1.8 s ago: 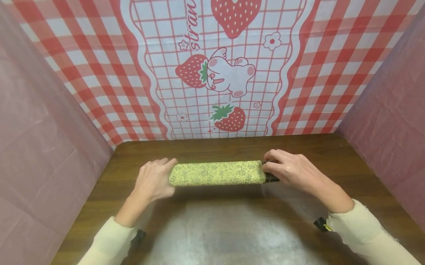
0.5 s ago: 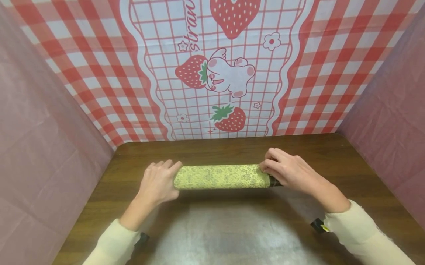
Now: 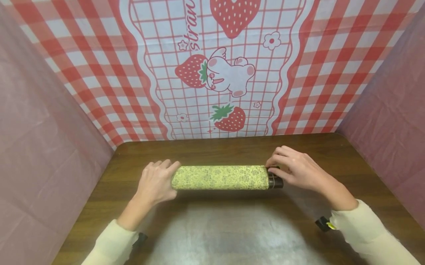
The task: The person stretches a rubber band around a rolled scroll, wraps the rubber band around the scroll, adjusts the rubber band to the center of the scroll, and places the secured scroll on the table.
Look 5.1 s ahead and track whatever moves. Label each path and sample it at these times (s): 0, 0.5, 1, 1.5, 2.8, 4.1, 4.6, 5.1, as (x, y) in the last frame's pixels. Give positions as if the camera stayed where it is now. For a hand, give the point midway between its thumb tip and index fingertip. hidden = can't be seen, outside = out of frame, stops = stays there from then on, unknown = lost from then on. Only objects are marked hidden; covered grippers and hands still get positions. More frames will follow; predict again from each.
thin tan rubber band: (273, 181) (273, 184) (273, 187) (275, 189) (274, 187) (266, 171) (266, 169) (263, 167)

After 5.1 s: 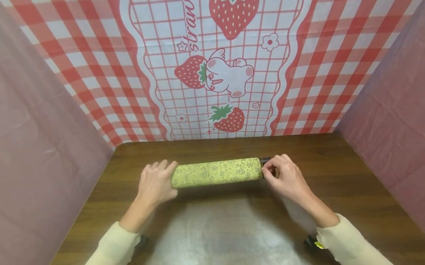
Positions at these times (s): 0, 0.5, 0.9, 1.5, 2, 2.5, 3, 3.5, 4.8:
yellow-green patterned rolled scroll: (217, 172) (215, 169) (214, 168) (215, 167) (216, 169) (216, 173) (214, 176) (215, 178) (221, 184)
thin tan rubber band: (262, 167) (257, 163) (256, 161) (257, 161) (259, 163) (260, 168) (259, 173) (261, 176) (268, 190)
right hand: (268, 171) (264, 174) (260, 176) (258, 173) (261, 173) (269, 169) (268, 170) (264, 171) (263, 170)

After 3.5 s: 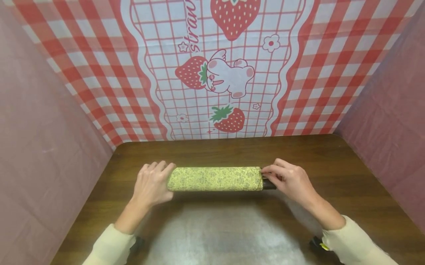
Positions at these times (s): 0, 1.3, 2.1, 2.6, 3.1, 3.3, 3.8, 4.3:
yellow-green patterned rolled scroll: (215, 179) (221, 185) (217, 185) (216, 180) (219, 177) (218, 177) (215, 174) (214, 162)
thin tan rubber band: (261, 177) (268, 191) (262, 188) (262, 177) (265, 169) (263, 167) (260, 161) (254, 141)
left hand: (175, 175) (178, 173) (176, 176) (177, 181) (184, 188) (186, 189) stops
right hand: (264, 173) (263, 171) (273, 165) (276, 166) (284, 160) (285, 162) (283, 163) (278, 160)

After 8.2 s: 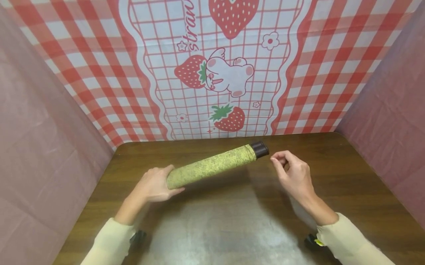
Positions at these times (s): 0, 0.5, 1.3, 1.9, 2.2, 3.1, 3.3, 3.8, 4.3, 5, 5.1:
yellow-green patterned rolled scroll: (212, 166) (213, 167) (220, 171) (230, 174) (228, 173) stops
thin tan rubber band: (252, 152) (254, 158) (262, 167) (272, 171) (275, 170) (270, 172) stops
left hand: (184, 180) (181, 175) (184, 174) (194, 177) (192, 177) stops
right hand: (276, 159) (277, 160) (271, 167) (279, 171) (280, 170) (271, 171) stops

